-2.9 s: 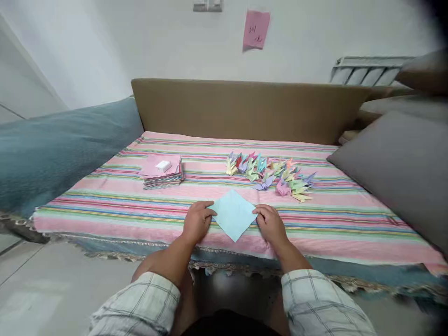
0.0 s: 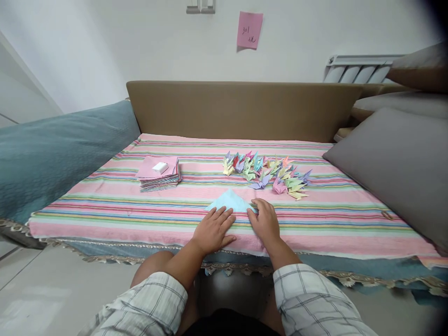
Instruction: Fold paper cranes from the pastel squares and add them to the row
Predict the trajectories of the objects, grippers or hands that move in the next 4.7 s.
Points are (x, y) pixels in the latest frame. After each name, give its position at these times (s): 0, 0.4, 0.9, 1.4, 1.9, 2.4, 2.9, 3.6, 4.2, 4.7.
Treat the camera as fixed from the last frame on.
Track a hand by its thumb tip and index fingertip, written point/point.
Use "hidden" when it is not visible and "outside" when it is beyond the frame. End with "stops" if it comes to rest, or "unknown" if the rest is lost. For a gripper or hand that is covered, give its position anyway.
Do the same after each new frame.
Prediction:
light blue origami paper: (230, 202) (230, 201) (230, 201) (230, 202) (230, 204) (230, 204) (230, 202) (231, 216) stops
left hand: (236, 239)/(236, 218) (235, 239)/(237, 217) (235, 238)/(236, 218) (235, 239)/(235, 218) (209, 213)/(206, 206) (210, 210)/(209, 203) (209, 212)/(210, 206) (203, 214)/(211, 213) (212, 216)/(212, 209) (210, 224)/(217, 207)
right hand: (250, 209)/(251, 201) (240, 219)/(232, 212) (244, 215)/(239, 210) (258, 211)/(254, 206) (258, 211)/(254, 206) (254, 213)/(253, 205) (253, 214)/(253, 204) (254, 211)/(251, 206) (250, 215)/(248, 210) (250, 216)/(249, 209)

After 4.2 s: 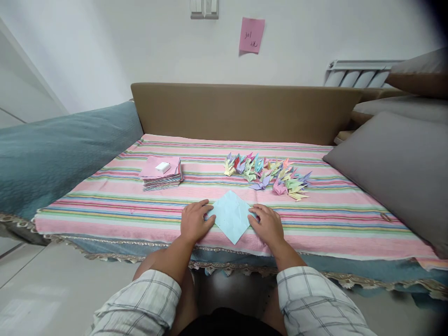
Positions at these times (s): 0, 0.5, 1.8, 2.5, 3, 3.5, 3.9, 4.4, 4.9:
light blue origami paper: (232, 216) (231, 217) (230, 197) (231, 206) (231, 205) (230, 207) (235, 213) stops
left hand: (213, 216)/(213, 208) (211, 224)/(218, 207) (211, 208)/(211, 210) (213, 204)/(212, 199) (214, 205)/(212, 200) (222, 215)/(221, 204) (227, 228)/(230, 216) (228, 225)/(232, 221) (226, 224)/(230, 214)
right hand: (250, 215)/(249, 210) (251, 216)/(249, 209) (257, 211)/(255, 208) (258, 205)/(258, 198) (233, 218)/(230, 211) (232, 218)/(229, 210) (235, 219)/(234, 216) (242, 217)/(239, 219) (236, 217)/(232, 212)

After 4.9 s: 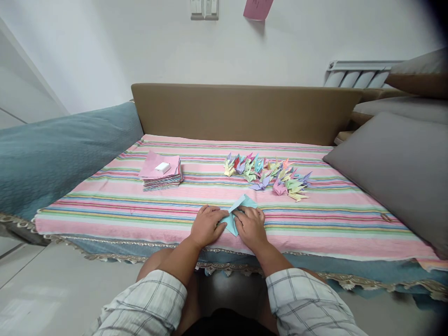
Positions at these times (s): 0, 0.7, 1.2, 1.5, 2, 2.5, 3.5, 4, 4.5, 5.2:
light blue origami paper: (235, 213) (234, 214) (233, 214) (236, 217) (235, 216) (234, 218) (233, 221) stops
left hand: (225, 224)/(230, 214) (229, 226)/(229, 209) (226, 220)/(229, 211) (225, 218)/(229, 211) (225, 216)/(228, 216) (224, 216)/(230, 211) (225, 217)/(229, 212) (230, 227)/(231, 210) (234, 239)/(234, 214) (232, 239)/(232, 218)
right hand: (236, 217)/(232, 213) (233, 221)/(234, 220) (234, 220)/(234, 218) (246, 212)/(252, 201) (244, 213)/(246, 201) (243, 216)/(237, 214) (243, 218)/(238, 221) (243, 220)/(236, 216) (248, 215)/(240, 211) (241, 218)/(239, 219)

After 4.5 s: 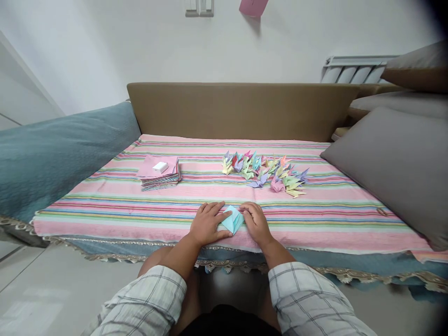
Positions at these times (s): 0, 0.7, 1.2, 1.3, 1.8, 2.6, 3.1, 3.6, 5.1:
light blue origami paper: (233, 219) (232, 220) (231, 217) (230, 216) (228, 216) (228, 213) stops
left hand: (232, 236)/(232, 212) (231, 236)/(231, 216) (226, 224)/(228, 219) (223, 221)/(227, 218) (218, 213)/(223, 211) (219, 217)/(221, 207) (220, 214)/(221, 206) (220, 214)/(219, 210) (231, 223)/(229, 215)
right hand: (246, 212)/(238, 209) (239, 215)/(237, 216) stops

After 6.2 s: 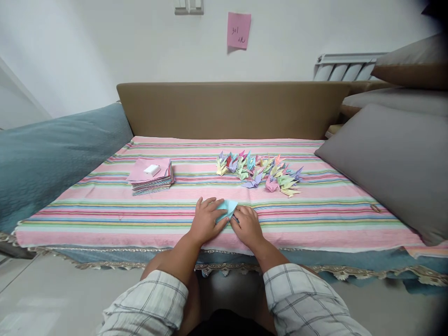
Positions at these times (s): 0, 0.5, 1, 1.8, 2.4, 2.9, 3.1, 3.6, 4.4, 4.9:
left hand: (227, 219)/(228, 213) (229, 221)/(231, 213) (228, 217)/(229, 213) (232, 224)/(230, 217) (224, 214)/(219, 218) (222, 215)/(221, 209) (223, 214)/(222, 213) (222, 215)/(221, 213) (220, 213)/(221, 212) (216, 215)/(217, 214)
right hand: (232, 218)/(229, 215) (237, 215)/(233, 209) (235, 212)/(235, 206) (237, 209)/(239, 203) (237, 209)/(240, 205) (239, 210)/(239, 206) (239, 210)/(238, 206) (238, 210)/(236, 205) (241, 212)/(233, 210) (243, 213)/(234, 211)

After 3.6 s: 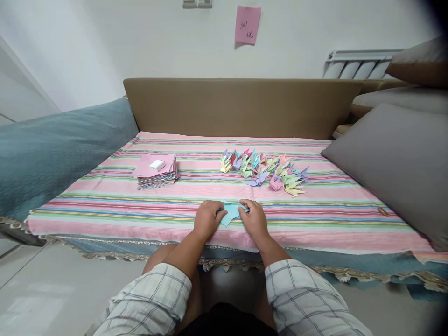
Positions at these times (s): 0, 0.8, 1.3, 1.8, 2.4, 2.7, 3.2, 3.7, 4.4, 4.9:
left hand: (225, 211)/(224, 209) (223, 210)/(225, 208) (220, 211)/(220, 211) (219, 211)/(221, 208) (225, 219)/(231, 216) (221, 221)/(231, 217) (221, 222)/(231, 217) (220, 222)/(232, 216) (215, 221)/(221, 211) (220, 217)/(223, 211)
right hand: (241, 207)/(239, 202) (245, 209)/(236, 206) (246, 210)/(237, 208) (248, 212)/(243, 210) (236, 214)/(243, 210) (245, 211)/(245, 211) (242, 212)/(238, 204) (225, 228)/(225, 207) stops

